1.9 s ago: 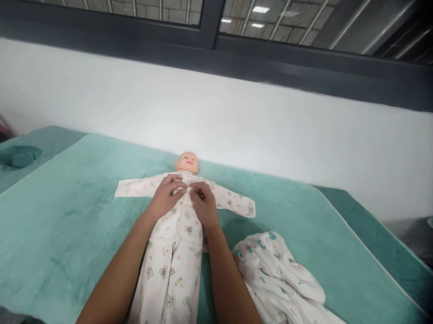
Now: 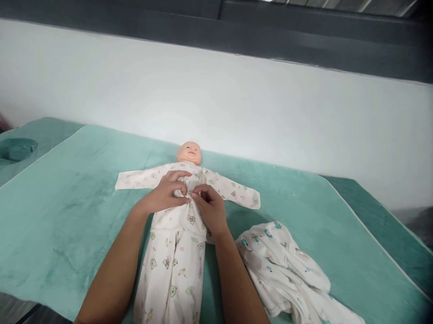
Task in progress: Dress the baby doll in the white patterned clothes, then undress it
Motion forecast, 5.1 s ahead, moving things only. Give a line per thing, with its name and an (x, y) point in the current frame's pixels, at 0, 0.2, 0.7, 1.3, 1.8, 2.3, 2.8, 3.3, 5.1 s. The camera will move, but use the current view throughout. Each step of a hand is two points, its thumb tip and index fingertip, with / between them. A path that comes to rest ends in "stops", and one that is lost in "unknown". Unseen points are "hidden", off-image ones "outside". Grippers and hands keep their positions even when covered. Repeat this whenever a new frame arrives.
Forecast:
baby doll: (181, 211) (181, 211) (181, 211) (181, 211) (179, 203) (185, 202) (191, 203) hidden (179, 201)
white baby shirt with small bear print: (184, 205) (188, 201) (210, 200) (210, 203) (218, 193) (158, 195) (158, 198) (223, 189) (216, 199)
left hand: (189, 199)/(184, 200) (185, 188)/(176, 190) (139, 176)/(148, 167) (154, 173)/(162, 167) (152, 170)/(157, 166) (150, 167)/(153, 165) (142, 169)/(138, 157) (142, 176)/(153, 168) (189, 179)/(193, 181)
right hand: (194, 193)/(194, 194) (199, 190)/(198, 193) (221, 185)/(219, 185) (214, 178)/(213, 175) (161, 171)/(162, 167) (180, 168)/(174, 165) (193, 165)/(187, 164) unknown

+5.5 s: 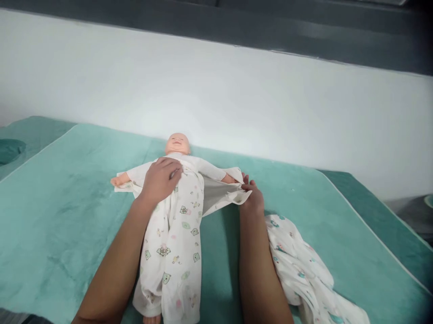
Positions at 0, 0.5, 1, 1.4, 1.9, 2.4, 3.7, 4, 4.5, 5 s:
white baby shirt with small bear print: (216, 193) (216, 193) (218, 198) (219, 203) stops
white baby pants with small bear print: (173, 243) (173, 243) (173, 243) (175, 237) (173, 243) (175, 254) (174, 274) (174, 280) (174, 276) (174, 283)
left hand: (178, 170)/(183, 173) (176, 169)/(183, 172) (178, 167)/(182, 166) (169, 169)/(169, 165) (172, 173)/(172, 179) (170, 173)/(168, 183) (151, 205)/(150, 214) (153, 210)/(151, 219) (152, 237)/(150, 239) (158, 263)/(155, 238)
right hand: (242, 186)/(251, 182) (235, 177)/(234, 174) unknown

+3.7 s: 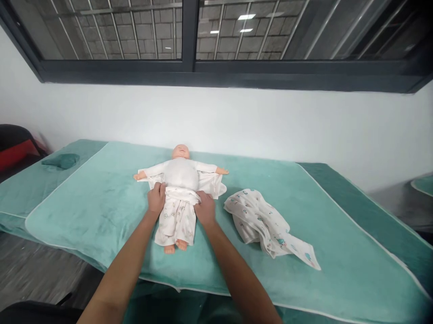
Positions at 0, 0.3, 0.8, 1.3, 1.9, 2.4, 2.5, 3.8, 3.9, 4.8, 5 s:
white baby pants with small bear print: (177, 216) (177, 216) (179, 221) (179, 218) (180, 222) (183, 227) (183, 225) (167, 229) (161, 233) (144, 224) (141, 214)
left hand: (163, 185)/(163, 191) (165, 186)/(163, 193) (164, 205)/(163, 207) (168, 217)/(166, 203) (165, 226)/(167, 213) (174, 247)/(175, 219) (173, 242)/(176, 218) (155, 213)/(148, 209) (150, 204)/(145, 207) (135, 167)/(134, 173) (149, 191)/(138, 160)
right hand: (198, 202)/(194, 196) (193, 200)/(194, 193) (196, 208)/(196, 208) (190, 222)/(191, 208) (191, 232)/(193, 220) (184, 250)/(188, 219) (184, 243)/(188, 222) (177, 218)/(188, 209) (174, 223)/(183, 214) (153, 195)/(171, 186) (144, 170)/(154, 163)

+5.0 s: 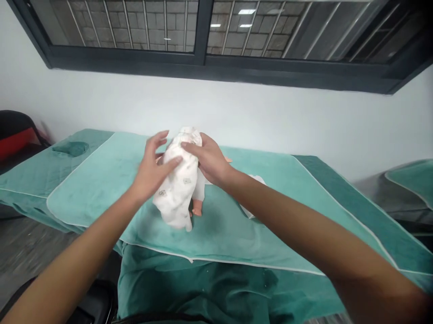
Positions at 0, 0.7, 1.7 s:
baby doll: (199, 183) (192, 166) (142, 155)
white baby pants with small bear print: (179, 178) (165, 188) (165, 188)
left hand: (185, 160)/(172, 136) (186, 176)/(184, 174) (132, 155)/(134, 159)
right hand: (181, 143)/(184, 140) (195, 146)/(203, 141) (151, 139)/(157, 136)

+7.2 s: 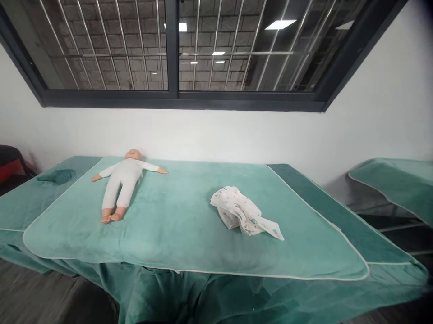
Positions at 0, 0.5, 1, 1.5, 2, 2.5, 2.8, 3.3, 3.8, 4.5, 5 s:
white baby shirt with teal print: (246, 219) (246, 219) (246, 219) (247, 211) (210, 205) (175, 199) (167, 202) (173, 199) (155, 206) (166, 209) (169, 206)
white baby pants with teal print: (234, 206) (234, 206) (234, 206) (244, 202) (228, 199) (216, 209) (272, 200) (247, 221) (246, 225) (275, 228) (275, 228)

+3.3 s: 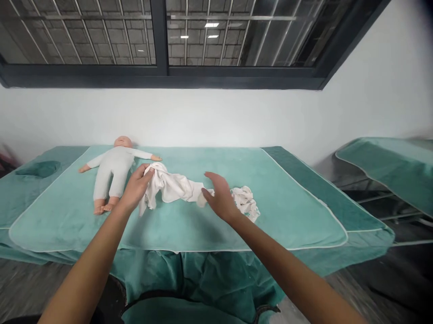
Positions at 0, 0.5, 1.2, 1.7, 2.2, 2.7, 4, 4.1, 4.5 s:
white baby shirt with teal print: (168, 186) (148, 194) (161, 197) (164, 194) (174, 184) (182, 192) (182, 181) stops
white baby pants with teal print: (244, 202) (241, 207) (269, 207) stops
left hand: (156, 168)/(158, 169) (128, 166)/(134, 166) (154, 170)/(157, 173) (134, 166)/(136, 167) (144, 167)/(144, 169) (170, 182)/(174, 182) (171, 171)/(167, 166) (170, 171)/(166, 166) (173, 172)/(169, 167)
right hand: (204, 189)/(203, 176) (204, 201)/(199, 194) (215, 195)/(213, 184) (189, 168)/(186, 166) (221, 169)/(215, 162) (191, 183)/(187, 181) (190, 170)/(189, 160) (190, 169)/(190, 160) (185, 172)/(183, 171)

